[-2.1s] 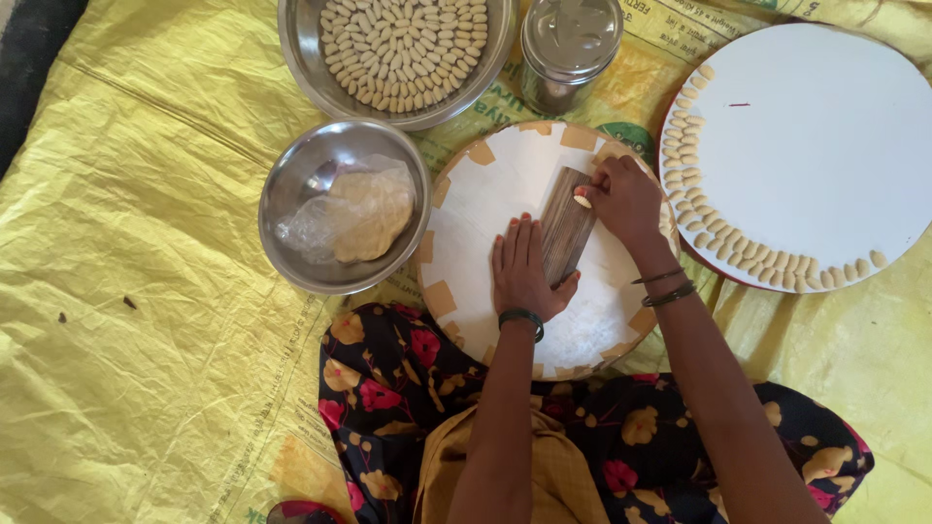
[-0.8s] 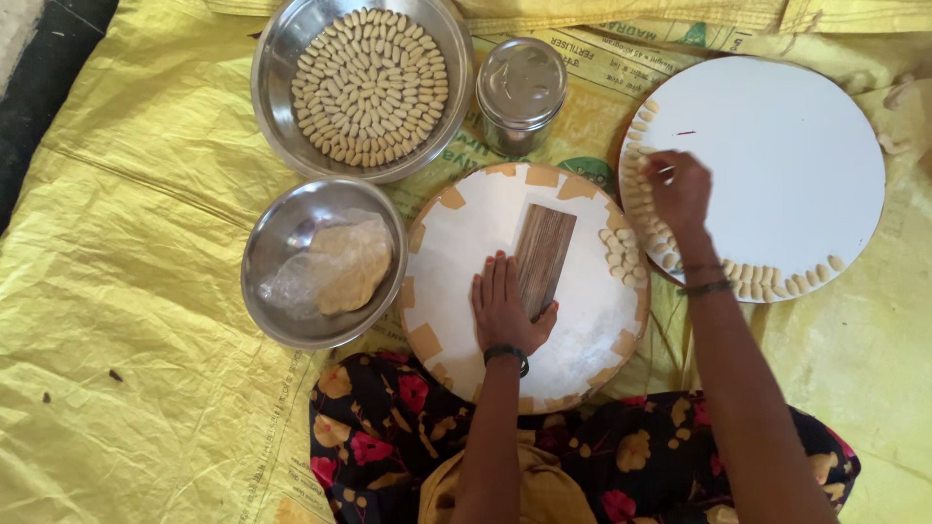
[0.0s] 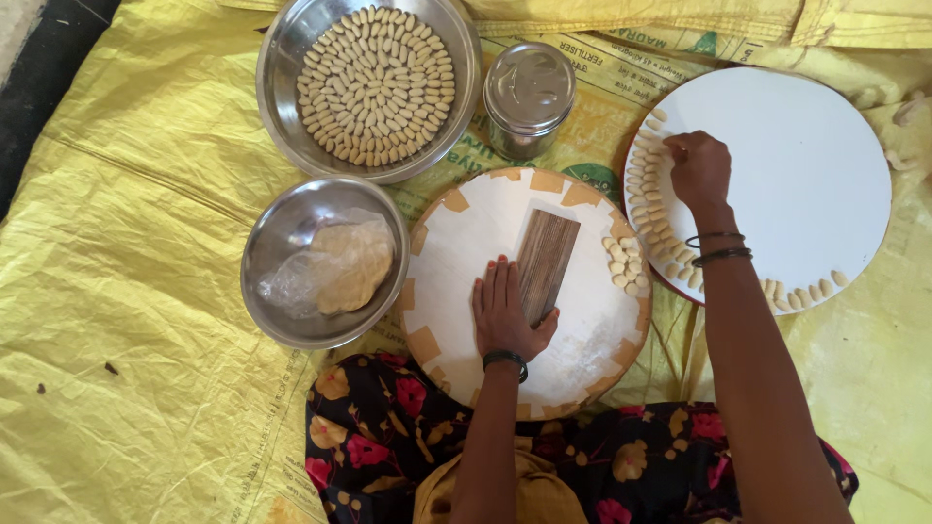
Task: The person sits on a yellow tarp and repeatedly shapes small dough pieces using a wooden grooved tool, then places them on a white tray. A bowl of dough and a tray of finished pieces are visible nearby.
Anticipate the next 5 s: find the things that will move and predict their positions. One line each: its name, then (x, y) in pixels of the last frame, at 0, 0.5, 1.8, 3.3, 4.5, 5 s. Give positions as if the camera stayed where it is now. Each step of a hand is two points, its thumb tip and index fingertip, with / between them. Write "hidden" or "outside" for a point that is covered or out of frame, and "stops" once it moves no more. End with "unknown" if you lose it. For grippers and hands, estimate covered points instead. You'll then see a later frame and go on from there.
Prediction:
small dough piece: hidden hidden (535, 285) (550, 263) (555, 250) (548, 245)
right hand: (676, 152)/(665, 144) (649, 234)/(644, 226) (534, 282)/(538, 274) (544, 256)/(564, 253) (569, 233)/(570, 232) (552, 255)/(550, 239)

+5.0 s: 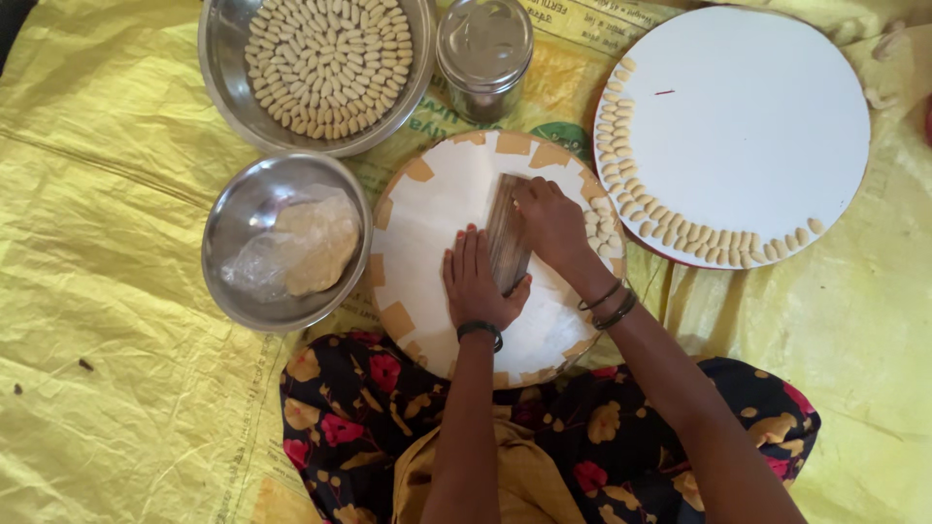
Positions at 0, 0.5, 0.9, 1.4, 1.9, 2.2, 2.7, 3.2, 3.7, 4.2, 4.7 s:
small dough piece: (515, 202) (647, 113) (640, 84) (642, 86) hidden hidden hidden hidden hidden hidden hidden
small dough piece: hidden hidden hidden hidden hidden hidden hidden hidden (543, 222) (501, 249) (507, 247)
right hand: (520, 212)/(517, 196) (655, 117)/(649, 106) (658, 88)/(644, 76) (662, 93)/(654, 80) (630, 169)/(622, 154) (661, 116)/(670, 82) (663, 111)/(661, 81) (601, 194)/(598, 186) (545, 222)/(550, 217) (502, 246)/(507, 239) (506, 242)/(521, 232)

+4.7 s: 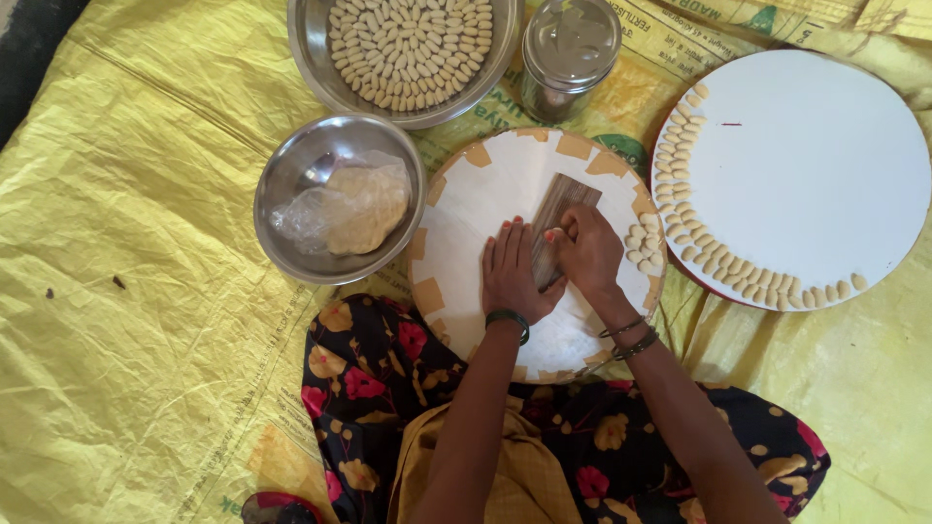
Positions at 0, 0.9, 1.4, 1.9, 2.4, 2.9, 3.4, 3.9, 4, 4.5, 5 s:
small dough piece: (550, 240) (562, 222) (568, 214) (570, 210) (568, 207) (644, 169) (712, 94) (701, 96) (702, 100) (702, 115) (702, 115)
right hand: (550, 235)/(567, 228) (556, 215)/(582, 211) (563, 207)/(586, 206) (587, 196)/(587, 192) (569, 217)/(569, 197) (644, 173)/(644, 164) (717, 106)/(718, 97) (715, 106)/(705, 97) (718, 108)/(708, 98) (670, 206)/(665, 198) (640, 221)/(650, 217)

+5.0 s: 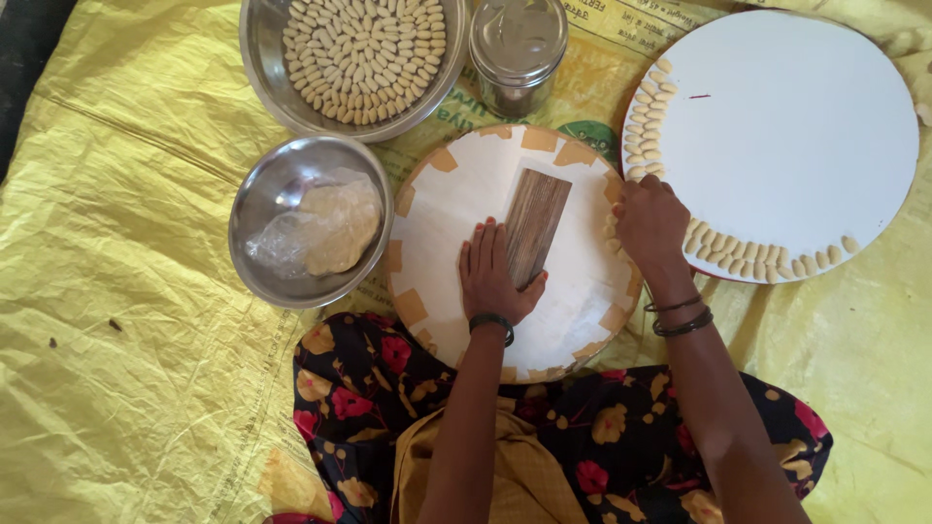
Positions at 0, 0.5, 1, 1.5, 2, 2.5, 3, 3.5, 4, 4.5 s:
small dough piece: hidden (535, 232) (523, 236) (528, 230) (536, 222) (542, 212) (545, 203) (544, 199) (557, 175) (679, 61)
right hand: (616, 205)/(627, 199) (537, 230)/(540, 226) (522, 231)/(531, 224) (525, 221)/(540, 219) (531, 213)/(549, 210) (536, 203)/(556, 199) (541, 191)/(555, 186) (549, 194)/(549, 185) (562, 180)/(564, 171) (691, 71)/(688, 58)

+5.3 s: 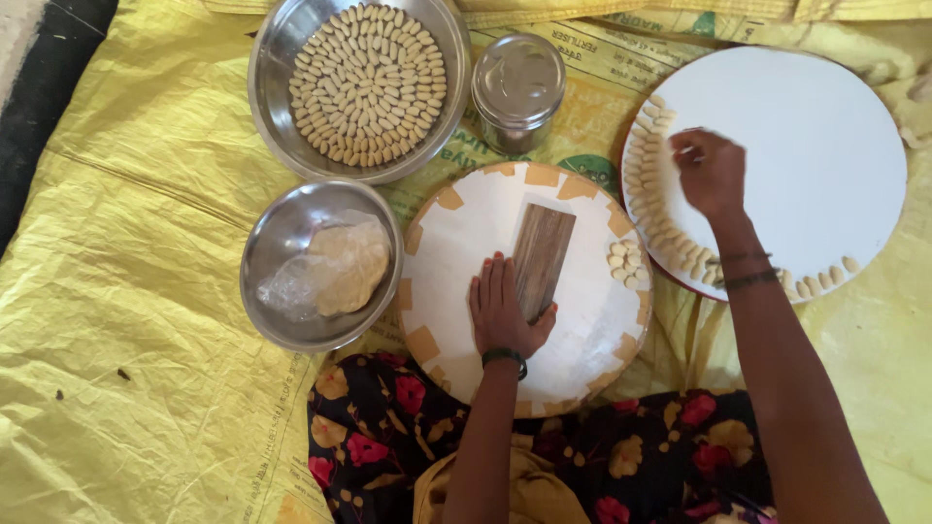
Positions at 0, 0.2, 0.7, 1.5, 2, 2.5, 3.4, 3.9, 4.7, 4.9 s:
small dough piece: hidden hidden hidden (540, 268) (538, 272) (570, 274) (586, 285) (591, 288) (640, 259) (630, 266)
left hand: (549, 307)/(506, 259) (550, 307)/(506, 260) (551, 311)/(509, 263) (549, 311)/(508, 262) (552, 312)/(510, 261) (554, 303)/(512, 258) (586, 279)/(576, 289) (588, 283)/(584, 289) (589, 290)/(594, 292) (605, 303)/(605, 301)
right hand: (682, 153)/(673, 144) (660, 217)/(653, 208) (627, 257)/(625, 250) (540, 271)/(541, 261) (539, 272)/(541, 264) (575, 282)/(567, 262) (586, 308)/(588, 282) (594, 305)/(597, 287) (639, 261)/(635, 247) (631, 265)/(627, 257)

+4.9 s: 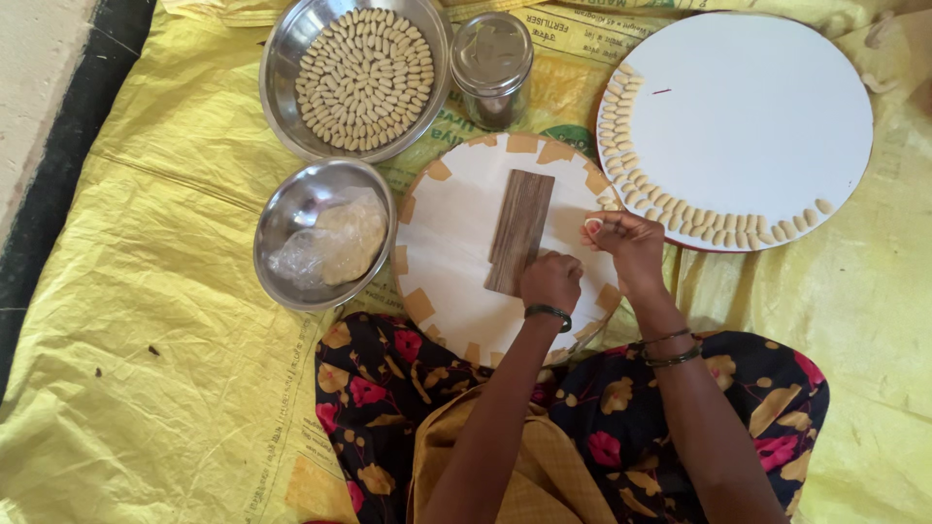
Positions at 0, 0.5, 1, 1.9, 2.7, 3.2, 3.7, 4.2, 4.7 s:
small dough piece: (593, 226) (576, 227) (558, 232) (549, 229) (557, 234) (552, 234) (555, 229) (551, 238) (546, 235)
left hand: (578, 269)/(579, 267) (542, 280)/(488, 237) (538, 280)/(488, 238) (535, 282)/(487, 240) stops
right hand: (592, 223)/(589, 218) (580, 225)/(573, 219) (567, 231)/(557, 230) (556, 232)/(551, 225) (559, 239)/(551, 227) (551, 234)/(544, 229) (552, 243)/(544, 220) (554, 236)/(547, 230) (548, 242)/(544, 230)

